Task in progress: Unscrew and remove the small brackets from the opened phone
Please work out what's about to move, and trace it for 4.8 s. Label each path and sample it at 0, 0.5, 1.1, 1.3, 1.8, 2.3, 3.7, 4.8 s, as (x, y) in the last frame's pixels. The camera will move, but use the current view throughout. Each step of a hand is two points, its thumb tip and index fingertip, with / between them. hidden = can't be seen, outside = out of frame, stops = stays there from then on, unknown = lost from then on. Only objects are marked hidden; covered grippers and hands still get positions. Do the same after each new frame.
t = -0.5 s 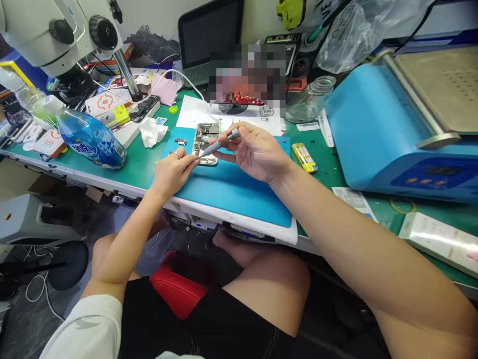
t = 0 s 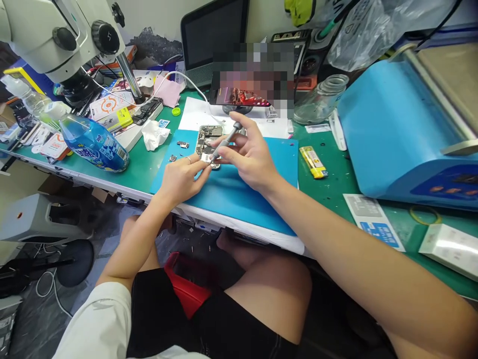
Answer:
gray precision screwdriver: (223, 143) (234, 134) (212, 131) (212, 130) (211, 132) (210, 121) (204, 134) (203, 132)
left hand: (209, 168)/(200, 169) (198, 173)/(193, 166) (195, 177)/(200, 167) (195, 176)/(202, 165) (196, 176)/(203, 167) (190, 166)/(191, 170) (193, 168)/(194, 171) (193, 169)/(194, 169)
right hand: (217, 148)/(229, 115) (225, 139)/(242, 117) (209, 145)/(211, 112) (210, 143)/(211, 113) (210, 145)/(210, 115) (208, 128)/(210, 97) (202, 150)/(204, 110) (200, 147)/(201, 113)

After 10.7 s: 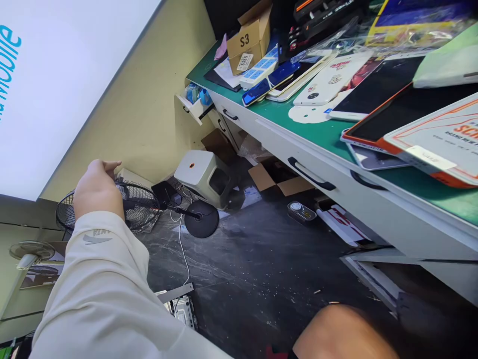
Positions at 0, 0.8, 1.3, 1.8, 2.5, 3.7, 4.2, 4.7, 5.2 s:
left hand: (126, 164)/(122, 162) (256, 348)/(250, 290) unknown

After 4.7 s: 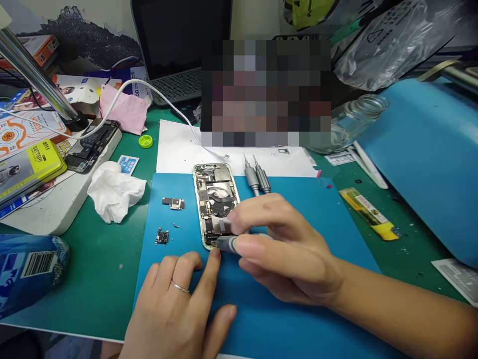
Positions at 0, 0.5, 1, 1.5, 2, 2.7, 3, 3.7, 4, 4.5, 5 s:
left hand: (224, 297)/(218, 252) (226, 299)/(218, 253) (231, 302)/(220, 253) (233, 302)/(220, 252) (234, 304)/(221, 253) (224, 299)/(220, 255) (227, 302)/(220, 255) (227, 301)/(219, 254) (227, 301)/(219, 257) (227, 301)/(220, 254) (231, 300)/(219, 255)
right hand: (252, 256)/(221, 253) (241, 254)/(213, 256) (240, 258)/(223, 237) (242, 249)/(221, 232) (238, 252)/(217, 284) (235, 254)/(223, 239) (236, 250)/(222, 242) (233, 251)/(225, 228) (233, 247)/(217, 236) (240, 250)/(225, 234) (243, 250)/(229, 236)

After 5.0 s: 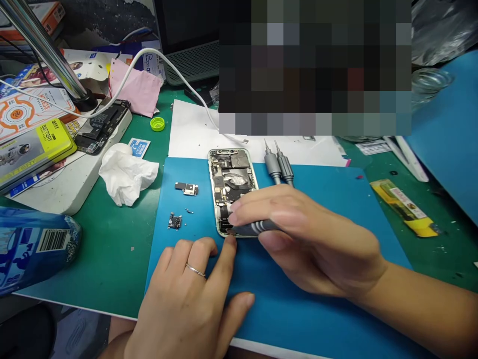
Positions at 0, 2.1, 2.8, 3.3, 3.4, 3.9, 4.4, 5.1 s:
gray precision screwdriver: (260, 227) (307, 211) (437, 127) (369, 142) (361, 145) (303, 170) (320, 173) (308, 169)
right hand: (268, 235)/(277, 208) (263, 229)/(350, 176) (430, 139)/(392, 123) (391, 149)/(333, 142) (378, 150)/(328, 144) (300, 165)/(277, 160) (301, 167)/(281, 160) (315, 169)/(293, 176)

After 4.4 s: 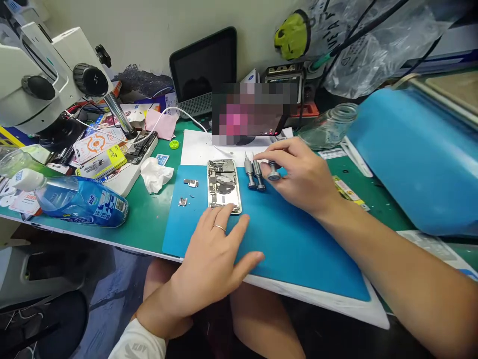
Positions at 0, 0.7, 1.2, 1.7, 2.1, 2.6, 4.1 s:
flat silver and black metal bracket: (191, 183) (190, 182) (193, 180) (231, 197) (233, 200) (231, 205) (231, 204)
left hand: (263, 253)/(251, 219) (191, 186)/(187, 178) (192, 184)/(188, 177) (229, 205)/(224, 203) (232, 208)/(225, 205) (229, 221)/(228, 199) (234, 229)/(234, 208)
right hand: (261, 167)/(250, 163) (279, 169)/(267, 174) (278, 172)/(263, 177) (244, 198)/(236, 186) (240, 208)/(236, 199) (239, 207)/(238, 204) (236, 195)/(239, 200)

